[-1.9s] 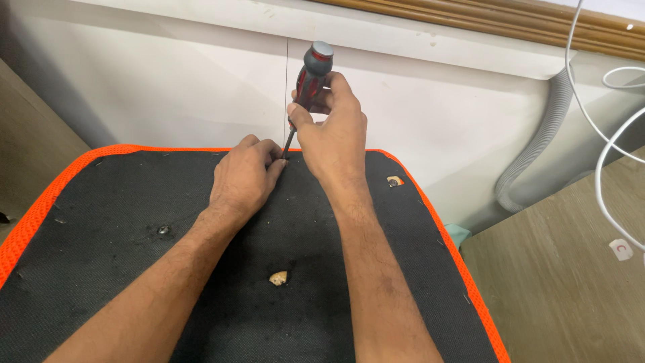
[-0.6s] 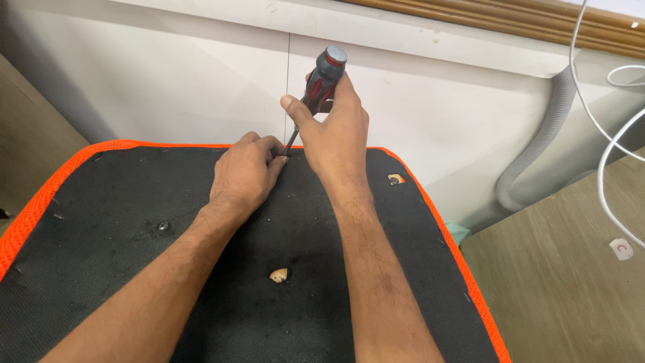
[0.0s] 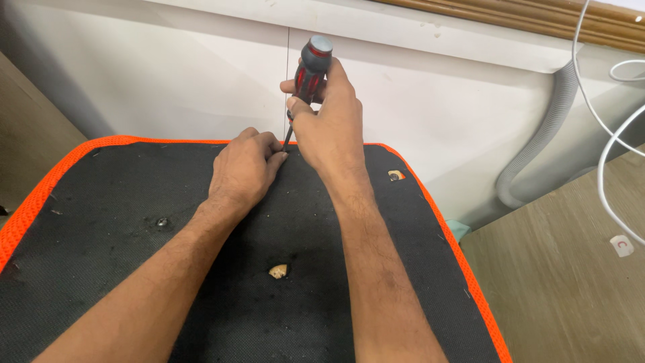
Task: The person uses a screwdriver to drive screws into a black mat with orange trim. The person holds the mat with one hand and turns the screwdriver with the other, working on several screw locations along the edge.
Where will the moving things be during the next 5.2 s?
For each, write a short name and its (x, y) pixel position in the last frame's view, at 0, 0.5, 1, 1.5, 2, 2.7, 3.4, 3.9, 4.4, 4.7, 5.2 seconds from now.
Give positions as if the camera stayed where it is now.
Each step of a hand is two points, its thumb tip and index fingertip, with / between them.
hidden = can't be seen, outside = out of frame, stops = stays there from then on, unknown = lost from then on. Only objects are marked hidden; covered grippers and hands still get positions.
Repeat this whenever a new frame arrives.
red and black screwdriver: (306, 86) (296, 87) (295, 78) (302, 78) (300, 84) (301, 81) (292, 81) (297, 82) (289, 80) stops
right hand: (295, 101)/(306, 62) (270, 102)/(290, 89) (277, 103)/(294, 80) (280, 98)/(299, 79) (279, 104)/(299, 89) (282, 98)/(304, 76) (275, 97)/(291, 73) (276, 98)/(295, 82) (278, 98)/(292, 80) (274, 102)/(293, 88) (279, 97)/(291, 78)

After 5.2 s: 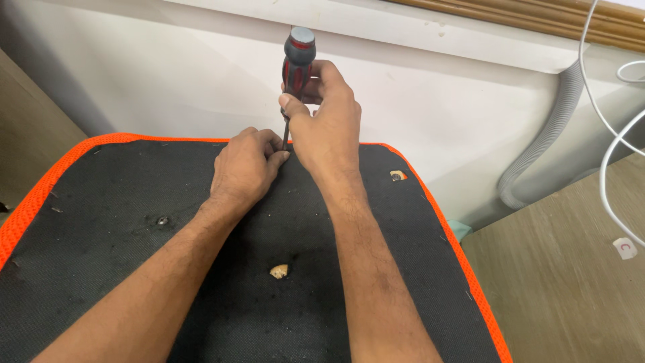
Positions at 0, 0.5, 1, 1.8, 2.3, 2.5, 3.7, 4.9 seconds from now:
right hand: (282, 95)/(295, 76) (276, 96)/(295, 80) (274, 102)/(289, 89) (274, 98)/(290, 80) (269, 105)/(283, 82) (263, 99)/(286, 85) (283, 100)/(300, 87) (287, 98)/(301, 81)

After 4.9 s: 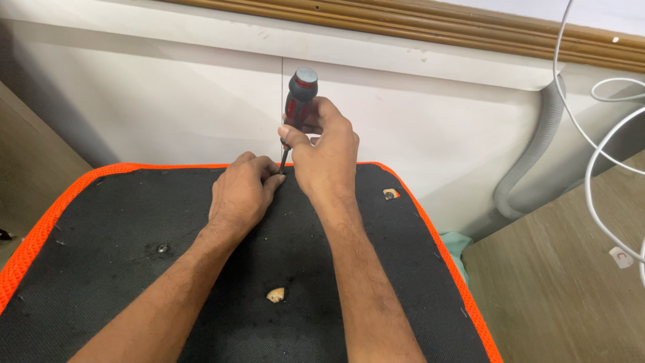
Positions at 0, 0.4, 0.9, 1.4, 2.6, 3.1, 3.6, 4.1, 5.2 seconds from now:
red and black screwdriver: (295, 114) (297, 111) (307, 111) (312, 121) (334, 131) (351, 126) (464, 131) (430, 130) (395, 110)
left hand: (281, 178)/(273, 177) (281, 178)/(274, 177) (263, 178)/(270, 172) (266, 179)/(269, 175) (276, 183)/(275, 177) (279, 183)/(278, 171) (375, 204)/(369, 180) stops
right hand: (281, 127)/(294, 110) (284, 125)/(295, 102) (298, 128)/(309, 92) (282, 128)/(306, 114) (315, 141)/(328, 117) (337, 113)/(347, 116) (457, 110)/(461, 115) (420, 112)/(425, 113) (378, 104)/(390, 98)

